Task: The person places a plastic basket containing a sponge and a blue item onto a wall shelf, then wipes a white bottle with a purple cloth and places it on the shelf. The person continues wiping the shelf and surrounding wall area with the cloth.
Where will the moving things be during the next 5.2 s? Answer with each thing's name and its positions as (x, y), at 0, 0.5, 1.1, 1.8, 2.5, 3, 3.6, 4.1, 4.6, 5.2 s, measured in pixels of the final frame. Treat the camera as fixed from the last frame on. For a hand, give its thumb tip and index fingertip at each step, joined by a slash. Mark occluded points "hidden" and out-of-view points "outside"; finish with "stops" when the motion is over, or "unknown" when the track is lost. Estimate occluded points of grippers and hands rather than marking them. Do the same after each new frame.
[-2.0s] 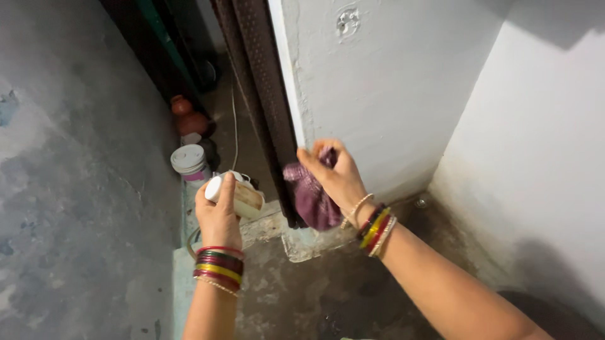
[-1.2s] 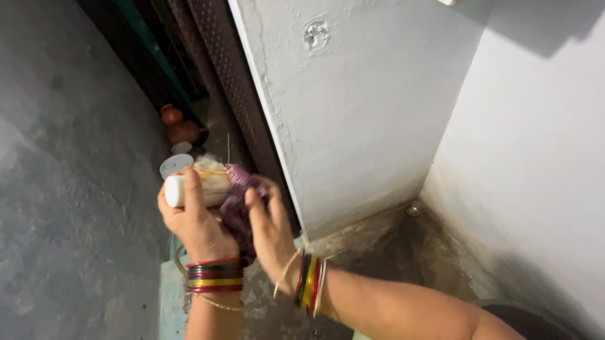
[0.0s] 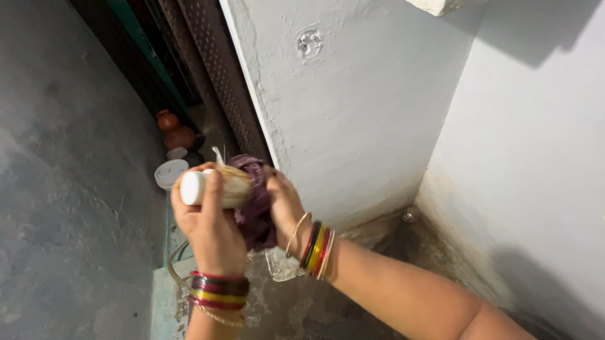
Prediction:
white plastic bottle: (217, 187) (230, 193) (220, 247) (198, 262) (186, 262) (171, 263) (203, 283) (181, 281) (155, 278) (169, 245)
purple patterned cloth: (255, 201) (264, 206) (319, 86) (267, 95) (333, 94) outside (209, 290) (192, 291) (201, 304) (229, 247)
thin plastic bottle label: (231, 180) (244, 186) (228, 246) (206, 262) (195, 263) (181, 266) hidden hidden hidden hidden
left hand: (210, 176)/(198, 171) (224, 180)/(213, 175) (206, 229)/(206, 231) (184, 242)/(182, 245) (173, 243)/(171, 245) (164, 244)/(157, 246) (214, 279)/(197, 260) (210, 272)/(186, 256) (163, 249)/(146, 251) (173, 221)/(154, 227)
right hand: (267, 169)/(250, 174) (275, 181)/(258, 182) (335, 101)/(353, 81) (308, 108)/(308, 81) (356, 120)/(373, 86) (241, 301)/(237, 289) (185, 244)/(189, 245) (188, 254)/(192, 242) (207, 264)/(196, 250) (218, 243)/(232, 228)

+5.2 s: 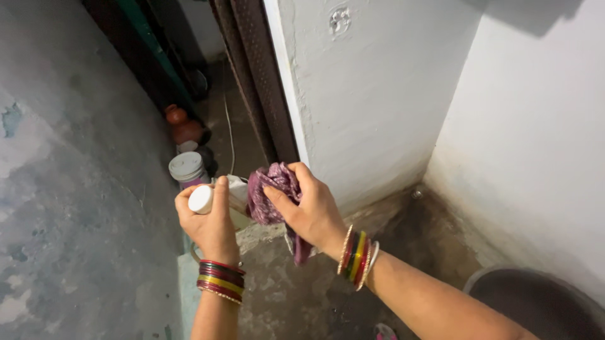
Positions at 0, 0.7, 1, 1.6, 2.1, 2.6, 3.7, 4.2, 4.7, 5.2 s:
white plastic bottle: (219, 203) (294, 162) (291, 144) (308, 136) (293, 160) (311, 147) (328, 148) (330, 144) (335, 139) (330, 149)
purple patterned cloth: (276, 200) (325, 197) (319, 164) (330, 169) (347, 141) (349, 187) (357, 198) (357, 198) (355, 193) (359, 193)
thin plastic bottle label: hidden (306, 169) (305, 169) (303, 167) (301, 166) (318, 152) (316, 148) (316, 155) (329, 152) (316, 154)
left hand: (221, 180)/(205, 187) (295, 143)/(282, 138) (297, 129)/(276, 126) (319, 122)/(296, 116) (299, 150)/(286, 144) (308, 140)/(308, 133) (316, 150)/(306, 144) (305, 157)/(304, 158) (321, 158)/(316, 158) (307, 158)/(306, 155)
right hand: (268, 195)/(276, 185) (303, 149)/(286, 155) (322, 144)/(316, 141) (335, 133)/(329, 139) (341, 140)/(355, 139) (331, 172)/(331, 149) (330, 165)/(333, 151) (338, 156)/(331, 156) (344, 147)/(336, 149) (353, 143)/(336, 156)

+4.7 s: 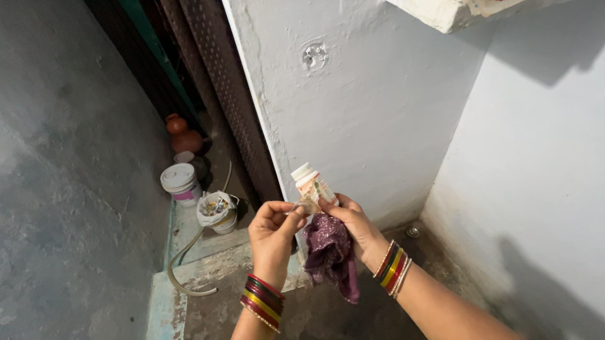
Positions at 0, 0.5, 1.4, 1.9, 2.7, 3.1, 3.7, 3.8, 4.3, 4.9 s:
white plastic bottle: (315, 188) (307, 199) (304, 205) (277, 217) (194, 216) (175, 205) (166, 184) (167, 182) (146, 170) (148, 180)
purple patterned cloth: (331, 251) (335, 252) (321, 261) (302, 264) (211, 259) (209, 236) (198, 204) (194, 206) (164, 200) (166, 204)
thin plastic bottle label: (305, 203) (291, 205) (282, 224) (261, 236) (179, 254) (170, 227) (163, 200) (164, 201) (144, 190) (150, 202)
left hand: (296, 210)/(291, 209) (280, 209)/(280, 204) (267, 208)/(275, 210) (264, 233)/(264, 233) (174, 229)/(185, 234) (170, 207)/(178, 205) (156, 188)/(168, 181) (158, 188)/(166, 183) (146, 194)/(145, 191) (156, 201)/(154, 195)
right hand: (322, 199)/(316, 198) (333, 195)/(314, 207) (296, 229)/(302, 204) (283, 213)/(274, 223) (186, 234)/(195, 219) (183, 216)/(183, 204) (173, 196)/(170, 178) (169, 195)/(165, 177) (144, 175)/(144, 181) (147, 186)/(148, 191)

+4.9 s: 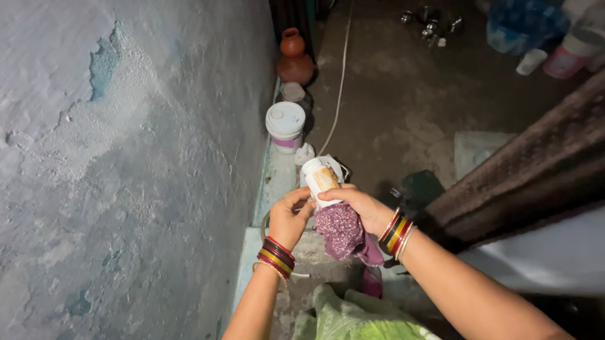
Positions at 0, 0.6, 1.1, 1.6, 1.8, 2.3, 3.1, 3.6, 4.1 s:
white plastic bottle: (322, 182) (338, 136) (357, 128) (365, 146) (362, 152) (364, 155) (332, 111) (249, 104) (221, 103)
purple patterned cloth: (344, 232) (367, 174) (375, 162) (371, 175) (367, 180) (366, 181) (347, 144) (316, 148) (238, 113)
thin plastic bottle label: (305, 202) (316, 160) (321, 173) (312, 191) (307, 196) (328, 169) hidden hidden hidden
left hand: (314, 205)/(311, 193) (313, 160)/(312, 159) (326, 173)/(327, 168) (320, 190)/(320, 190) (315, 193)/(316, 195) (321, 170)/(317, 165) (321, 104)/(329, 113) (248, 94)/(250, 91) (205, 94)/(229, 89)
right hand: (323, 194)/(315, 196) (341, 144)/(331, 149) (358, 134)/(349, 141) (364, 151)/(359, 156) (362, 156)/(357, 159) (362, 159)/(358, 163) (331, 118)/(327, 120) (307, 84)/(301, 105) (232, 101)/(238, 78)

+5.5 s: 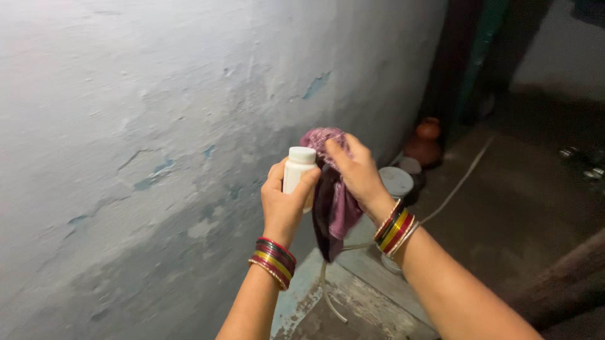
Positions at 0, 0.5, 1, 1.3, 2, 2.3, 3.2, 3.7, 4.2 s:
white plastic bottle: (301, 177) (289, 178) (243, 176) (237, 185) (254, 190) (303, 208) (440, 307) (417, 280) (383, 261)
purple patterned cloth: (334, 189) (313, 193) (266, 204) (263, 217) (352, 272) (356, 270) (458, 253) (460, 303) (442, 299)
left hand: (319, 173)/(304, 157) (294, 165)/(291, 159) (248, 167)/(246, 154) (239, 174)/(244, 164) (241, 171)/(264, 175) (303, 187)/(317, 195) (446, 292)/(458, 294) (413, 252)/(436, 263) (386, 225)/(413, 250)
right hand: (327, 140)/(318, 139) (307, 148)/(298, 148) (262, 162)/(258, 151) (260, 181)/(261, 170) (391, 230)/(374, 223) (403, 233)/(388, 224) (478, 210)/(461, 212) (460, 305)/(461, 216) (422, 298)/(410, 241)

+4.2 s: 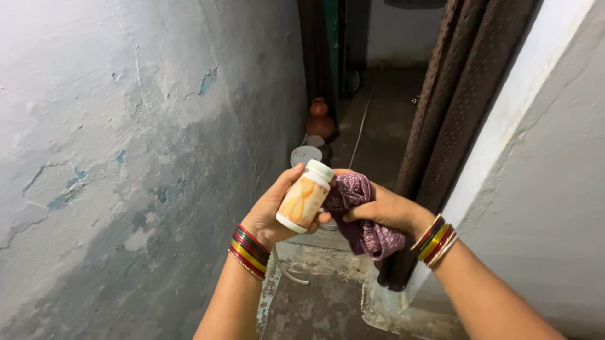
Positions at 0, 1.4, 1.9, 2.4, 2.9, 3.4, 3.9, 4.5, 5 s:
white plastic bottle: (305, 196) (277, 187) (263, 178) (266, 164) (319, 200) (382, 206) (457, 216) (526, 231) (587, 141)
purple patterned cloth: (362, 214) (308, 197) (317, 179) (292, 204) (346, 201) (402, 214) (500, 239) (537, 274) outside
left hand: (299, 165)/(327, 180) (269, 158)/(297, 172) (246, 151)/(276, 156) (272, 149)/(270, 145) (336, 210)/(316, 184) (387, 219)/(380, 186) (479, 212)/(461, 192) (550, 217)/(531, 204) outside/(588, 115)
right hand: (346, 218)/(327, 177) (314, 166)/(304, 155) (313, 152)/(336, 132) (301, 166)/(300, 160) (345, 178)/(359, 162) (403, 188)/(406, 182) (530, 207)/(507, 202) (562, 235)/(543, 227) outside

